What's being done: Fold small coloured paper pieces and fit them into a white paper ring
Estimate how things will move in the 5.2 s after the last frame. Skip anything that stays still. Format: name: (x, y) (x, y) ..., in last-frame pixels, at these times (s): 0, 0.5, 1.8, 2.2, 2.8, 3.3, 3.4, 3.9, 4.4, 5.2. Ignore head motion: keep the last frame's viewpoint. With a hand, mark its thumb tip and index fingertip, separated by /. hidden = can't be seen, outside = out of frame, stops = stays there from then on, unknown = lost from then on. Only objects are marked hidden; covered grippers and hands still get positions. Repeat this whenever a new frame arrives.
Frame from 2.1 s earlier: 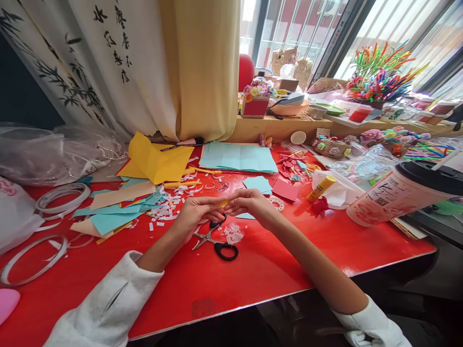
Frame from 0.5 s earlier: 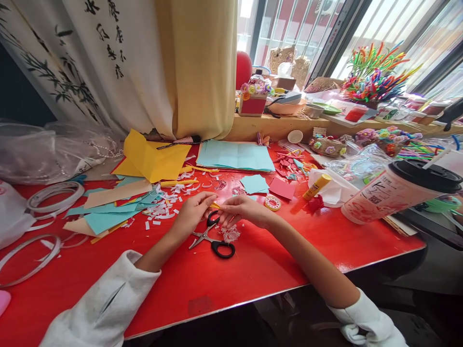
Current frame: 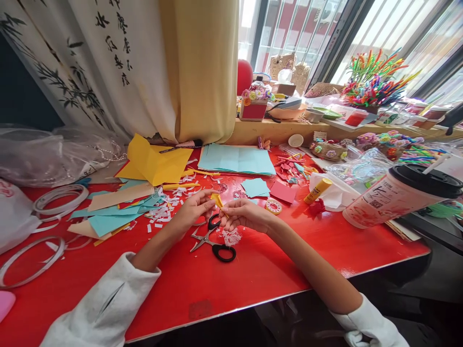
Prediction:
small folded yellow paper: (217, 200) (216, 203) (219, 210) (215, 209) (218, 208) (220, 204) (219, 205) (221, 206) (224, 204) (220, 213)
left hand: (217, 200)/(219, 193) (220, 203)/(221, 195) (218, 206)/(218, 208) (219, 205)/(218, 207) (226, 213)/(224, 221) (225, 208)/(227, 214) (226, 209)/(229, 215) (229, 211)/(230, 218) (226, 206)/(226, 206) (219, 202)/(216, 206)
right hand: (222, 210)/(220, 216) (220, 213)/(218, 220) (223, 213)/(218, 220) (219, 214)/(220, 221) (223, 204)/(223, 207) (230, 193)/(227, 197) (226, 198)/(225, 203) (229, 193)/(228, 198) (226, 200)/(225, 198) (217, 211)/(218, 217)

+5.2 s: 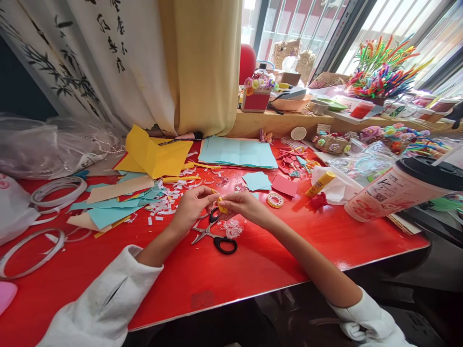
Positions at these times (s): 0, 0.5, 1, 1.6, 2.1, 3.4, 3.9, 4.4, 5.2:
small folded yellow paper: (221, 205) (219, 202) (231, 197) (231, 184) (232, 184) (220, 197) (218, 199) (216, 197) (222, 199)
left hand: (220, 194)/(218, 198) (219, 193)/(217, 201) (226, 194)/(226, 199) (234, 195)/(234, 199) (234, 197)/(237, 204) (219, 187)/(216, 192) (220, 191)/(212, 198) (213, 183)/(214, 192) (219, 194)/(222, 192)
right hand: (218, 203)/(219, 210) (214, 207)/(217, 215) (226, 201)/(230, 205) (234, 185)/(231, 195) (237, 182)/(235, 195) (223, 208)/(228, 215) (222, 211)/(222, 217) (223, 207)/(223, 218) (228, 203)/(224, 214)

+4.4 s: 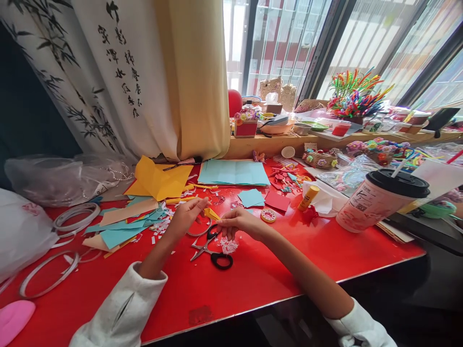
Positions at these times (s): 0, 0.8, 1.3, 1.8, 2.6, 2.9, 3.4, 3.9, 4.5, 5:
small folded yellow paper: (211, 214) (217, 216) (219, 215) (214, 213) (222, 210) (227, 218) (219, 220) (214, 213) (219, 217) (219, 217)
small light blue paper square: (243, 218) (243, 218) (243, 218) (243, 218) (243, 218) (243, 218) (243, 218) (243, 218) (244, 219) (238, 208)
left hand: (208, 202)/(210, 210) (213, 212)/(217, 209) (215, 210)/(217, 214) (214, 207)/(213, 217) (221, 207)/(221, 212) (230, 216)/(230, 221) (225, 214)/(225, 220) (222, 203)/(223, 207) (214, 208)/(222, 209) (217, 204)/(223, 203)
right hand: (217, 222)/(219, 233) (221, 219)/(219, 229) (221, 218)/(223, 229) (215, 217)/(217, 228) (228, 207)/(229, 216) (227, 204)/(227, 212) (224, 204)/(221, 207) (239, 194)/(236, 196) (237, 222)/(236, 208) (228, 209)/(236, 199)

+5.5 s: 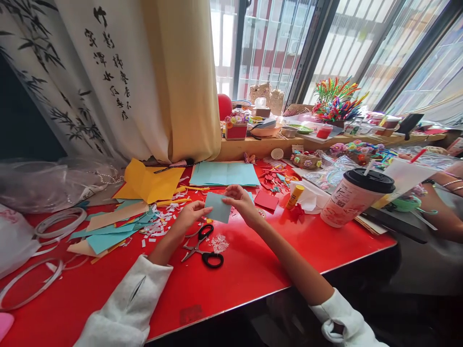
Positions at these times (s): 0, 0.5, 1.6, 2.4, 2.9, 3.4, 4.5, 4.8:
small light blue paper square: (218, 207) (210, 209) (220, 200) (211, 208) (208, 210) stops
left hand: (213, 207)/(211, 208) (206, 200)/(203, 190) (212, 209)/(219, 201) (211, 202)/(210, 202) (209, 202)/(210, 203) (210, 201)/(211, 203) (216, 205)/(216, 211) (217, 207)/(214, 217)
right hand: (223, 199)/(227, 192) (220, 200)/(220, 198) (223, 196)/(220, 197) (216, 203)/(216, 207) (217, 202)/(217, 207) (217, 203)/(216, 206) (218, 201)/(218, 207) (219, 199)/(220, 206)

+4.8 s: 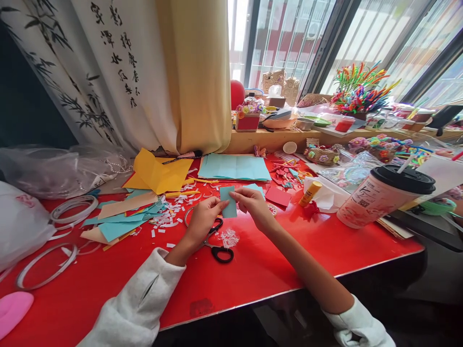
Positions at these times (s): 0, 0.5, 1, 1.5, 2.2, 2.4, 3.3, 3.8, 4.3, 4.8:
small light blue paper square: (228, 202) (229, 201) (230, 200) (225, 204) (223, 202) (226, 205) (228, 208) (227, 209) (229, 212) (228, 213)
left hand: (229, 201)/(225, 211) (231, 201)/(223, 213) (236, 203)/(229, 211) (222, 196)/(222, 199) (219, 196)/(220, 189) (219, 196)/(222, 188) (223, 197)/(225, 192) (223, 197)/(227, 194) (226, 200)/(228, 193) (226, 199)/(227, 202)

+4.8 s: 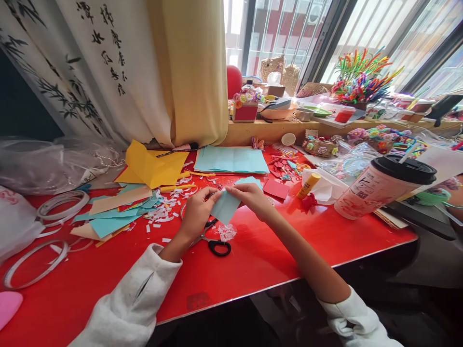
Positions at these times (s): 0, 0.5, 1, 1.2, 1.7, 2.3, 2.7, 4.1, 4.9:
left hand: (222, 192)/(223, 195) (223, 194)/(222, 198) (223, 194)/(225, 195) (226, 196)/(224, 202) (230, 197)/(221, 206) (230, 198)/(228, 202) (227, 197)/(227, 200) (224, 195)/(227, 194) (225, 201)/(227, 191)
right hand: (227, 187)/(233, 200) (229, 188)/(231, 197) (228, 190)/(232, 196) (228, 188)/(238, 197) (224, 190)/(229, 198) (227, 190)/(226, 195) (228, 186)/(227, 192) (224, 196)/(222, 202) (225, 197)/(225, 204)

